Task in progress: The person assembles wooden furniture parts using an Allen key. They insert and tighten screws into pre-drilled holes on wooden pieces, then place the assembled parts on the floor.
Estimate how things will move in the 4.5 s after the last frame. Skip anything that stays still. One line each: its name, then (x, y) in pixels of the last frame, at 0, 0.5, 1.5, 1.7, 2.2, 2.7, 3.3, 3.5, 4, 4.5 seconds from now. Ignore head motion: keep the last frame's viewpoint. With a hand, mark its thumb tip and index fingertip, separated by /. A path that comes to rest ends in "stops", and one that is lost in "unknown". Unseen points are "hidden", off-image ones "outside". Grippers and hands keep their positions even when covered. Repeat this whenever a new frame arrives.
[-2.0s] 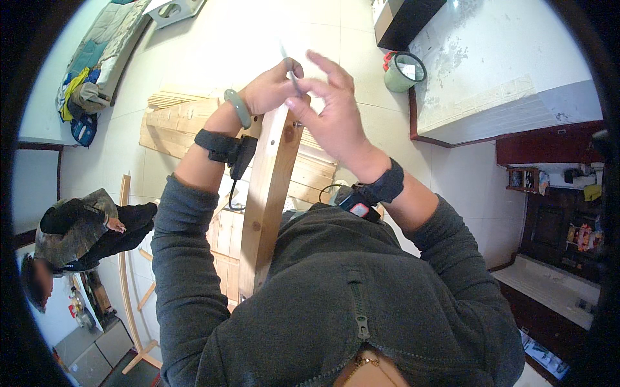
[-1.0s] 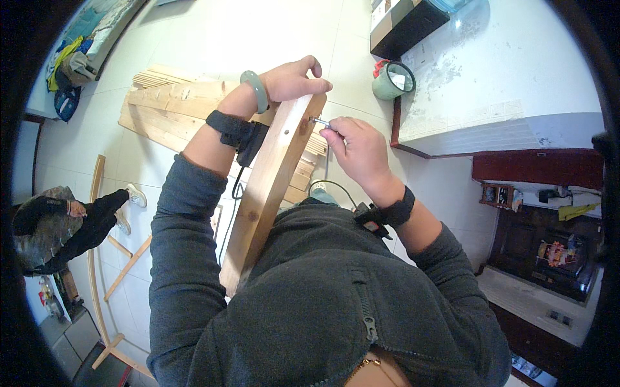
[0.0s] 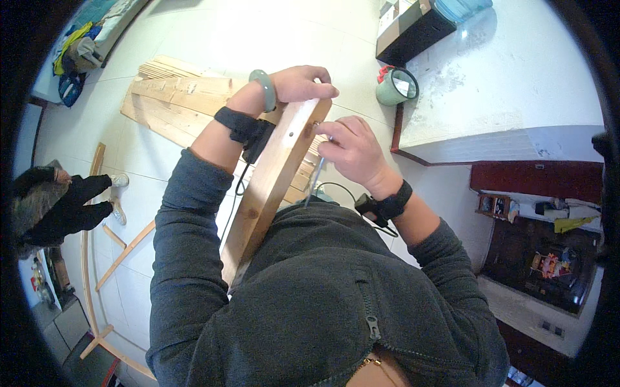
short wooden bed leg: (272, 186) (279, 185) (272, 184) (275, 180) (275, 180) (280, 173) (287, 203) (282, 200) (281, 217) (271, 248)
long wooden bed rail: (199, 94) (184, 104) (209, 98) (217, 100) (220, 97) (228, 93) (231, 119) (224, 115) (211, 116) (211, 145)
metal Allen key: (316, 174) (311, 187) (308, 175) (308, 174) (320, 187) hidden hidden hidden hidden hidden
long metal bolt: (316, 126) hidden hidden hidden hidden (322, 119) (331, 162) (329, 153) (342, 158) (280, 168)
left hand: (335, 94)/(326, 90) (339, 109)/(326, 100) (263, 118)/(294, 124) (262, 120)/(293, 124) (268, 116)/(295, 125) (261, 112)/(302, 119) (263, 144)/(304, 149) (259, 141)/(302, 147) (252, 147)/(302, 151) (271, 182)/(290, 195)
right hand: (330, 146)/(322, 145) (309, 128)/(317, 119) (313, 119)/(307, 128) (322, 136)/(318, 152) (333, 152)/(325, 158) (323, 130)/(333, 127) (331, 169)/(337, 158) (329, 163)/(342, 156) (345, 164)/(363, 134) (292, 145)/(250, 125)

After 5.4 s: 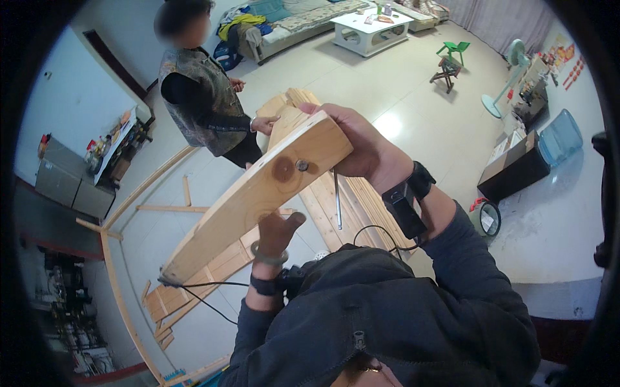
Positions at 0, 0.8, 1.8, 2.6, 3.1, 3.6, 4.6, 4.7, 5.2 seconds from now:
short wooden bed leg: (257, 198) (269, 174) (251, 146) (241, 144) (249, 146) (256, 146) (258, 146) (259, 149) (289, 113)
long wooden bed rail: (289, 124) (301, 113) (276, 85) (262, 83) (269, 84) (277, 84) (277, 85) (278, 85) (290, 81)
metal Allen key: (337, 198) (382, 168) (363, 233) (312, 111) (329, 123) (329, 121) (353, 77) (338, 66) (308, 102)
long metal bolt: (302, 165) (372, 119) (328, 104) (310, 102) (313, 101) (317, 101) (321, 102) (314, 99) (316, 94)
left hand: (309, 213)/(273, 175) (289, 247)/(257, 211) (328, 139)/(282, 80) (302, 131)/(277, 85) (323, 140)/(286, 87) (330, 141)/(296, 87) (328, 142)/(296, 87) (330, 142)/(297, 89) (321, 121)/(296, 87)
right hand: (312, 102)/(288, 115) (357, 104)/(345, 92) (391, 192)/(381, 191) (311, 123)/(289, 142) (327, 136)/(305, 160) (329, 131)/(308, 156) (360, 73)/(349, 58) (338, 63)/(332, 44) (220, 125)/(228, 117)

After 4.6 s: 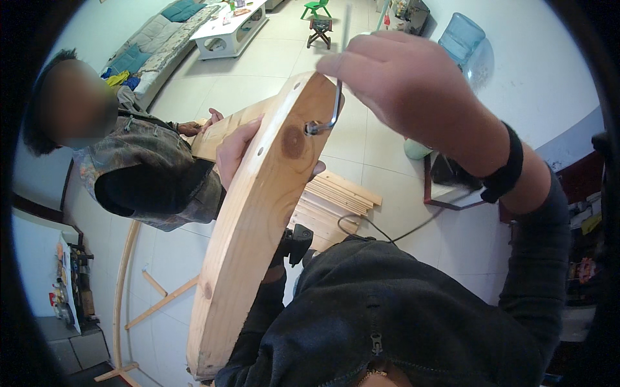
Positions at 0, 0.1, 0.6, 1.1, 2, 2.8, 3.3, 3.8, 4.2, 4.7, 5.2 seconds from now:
short wooden bed leg: (254, 218) (256, 220) (259, 157) (250, 216) (243, 234) (247, 225) (251, 225) (252, 214) stops
long wooden bed rail: (229, 130) (229, 129) (239, 117) (238, 121) (225, 131) (228, 128) (227, 126) (236, 119) (238, 119) stops
metal Allen key: (340, 82) (330, 76) (310, 137) (356, 92) hidden (325, 180) (342, 132) (358, 88) (330, 157) (344, 141) (356, 127)
left hand: (326, 167)/(259, 121) (327, 165)/(260, 123) (304, 148)/(248, 121) (318, 159)/(255, 121) (318, 163)/(252, 123) (302, 170)/(254, 123) (330, 132)/(258, 102) (314, 162)/(252, 126) (285, 163)/(252, 130) (312, 158)/(247, 123) (316, 156)/(247, 124)
right hand: (347, 75)/(328, 60) (328, 71)/(309, 47) (215, 234)/(214, 215) (387, 98)/(371, 60) (279, 115)/(272, 97) (327, 198)/(326, 203) (274, 129)/(269, 100) (365, 99)/(353, 75) (330, 208)/(318, 208) (290, 91)/(291, 72) (375, 165)/(368, 137)

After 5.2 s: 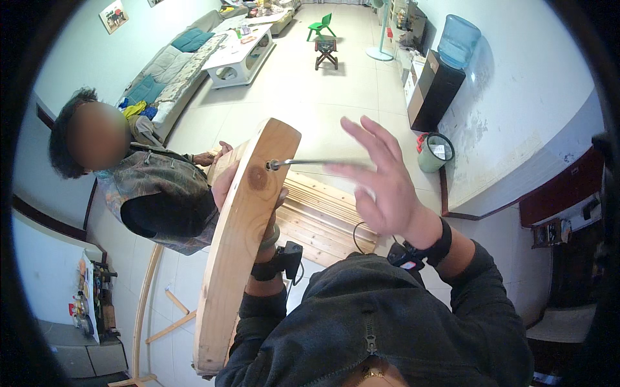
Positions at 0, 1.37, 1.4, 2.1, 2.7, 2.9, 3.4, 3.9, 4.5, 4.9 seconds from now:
short wooden bed leg: (237, 242) (243, 237) (243, 237) (247, 234) (251, 239) (251, 243) (252, 237) (254, 239) (255, 244) (252, 245)
metal Allen key: (318, 162) (317, 173) (322, 166) (322, 183) (314, 134) (237, 128) (328, 145) (359, 130) (315, 165) (477, 134)
long metal bolt: (272, 165) (283, 163) (282, 162) (289, 161) (290, 161) (291, 161) (291, 159) (303, 156) (296, 161) (397, 133)
left hand: (289, 189)/(232, 167) (300, 187)/(246, 159) (298, 187)/(244, 159) (296, 182)/(249, 158) (303, 186)/(251, 160) (301, 186)/(252, 159) (308, 182)/(252, 157) (303, 182)/(253, 156) (301, 180)/(255, 159) (309, 189)/(261, 159)
right hand: (337, 194)/(331, 168) (344, 202)/(326, 196) (345, 194)/(327, 185) (329, 223)/(323, 221) (322, 157)/(313, 130) (280, 158)/(275, 143) (329, 207)/(338, 210) (327, 159)/(336, 143) (306, 170)/(295, 153) (446, 117)/(438, 111)

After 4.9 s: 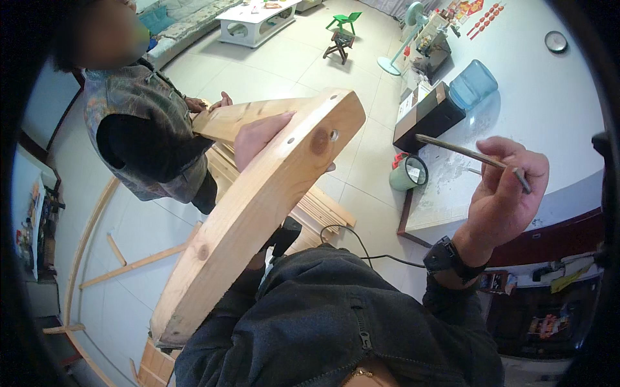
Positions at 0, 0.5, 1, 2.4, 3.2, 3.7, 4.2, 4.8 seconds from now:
short wooden bed leg: (252, 211) (247, 217) (260, 222) (458, 113) (394, 161) (373, 209) (319, 225) (289, 212)
long wooden bed rail: (237, 116) (233, 123) (243, 135) (225, 137) (178, 147) stops
metal Allen key: (520, 180) (382, 151) (391, 125) (466, 222) (420, 214) hidden hidden hidden
long metal bolt: (460, 152) (368, 166) (376, 119) hidden hidden hidden hidden hidden
left hand: (327, 169)/(302, 120) (299, 166)/(279, 131) (301, 158)/(297, 141) (288, 162)/(257, 135) (395, 204)/(387, 202) (272, 240)/(272, 245) (269, 309)/(267, 311) (260, 336)/(251, 341)
right hand: (508, 160)/(495, 150) (366, 126)/(337, 120) (378, 129)/(340, 121) (449, 224)/(449, 200) (415, 211)/(394, 207) (383, 231)/(387, 240) (332, 236)/(338, 236) (309, 228)/(312, 227)

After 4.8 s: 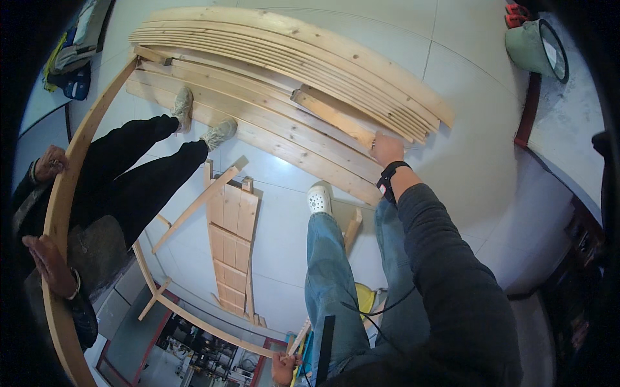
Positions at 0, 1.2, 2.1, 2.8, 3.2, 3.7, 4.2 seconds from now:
short wooden bed leg: (335, 116) (351, 124) (351, 124) hidden hidden hidden hidden
metal Allen key: hidden hidden (513, 296) (217, 336) (235, 294) (255, 253) (269, 223)
left hand: (291, 355)/(285, 354) (282, 339)/(275, 333) (189, 352)/(191, 342) (290, 339)/(288, 336) (303, 345)/(306, 340) (260, 348)/(258, 342) (256, 358)/(255, 351)
right hand: (374, 146)/(380, 142) (475, 229)/(472, 228) (539, 264)/(530, 257) (161, 306)/(179, 302) (169, 239)/(171, 246) (207, 219)/(210, 211) (273, 223)/(285, 227)

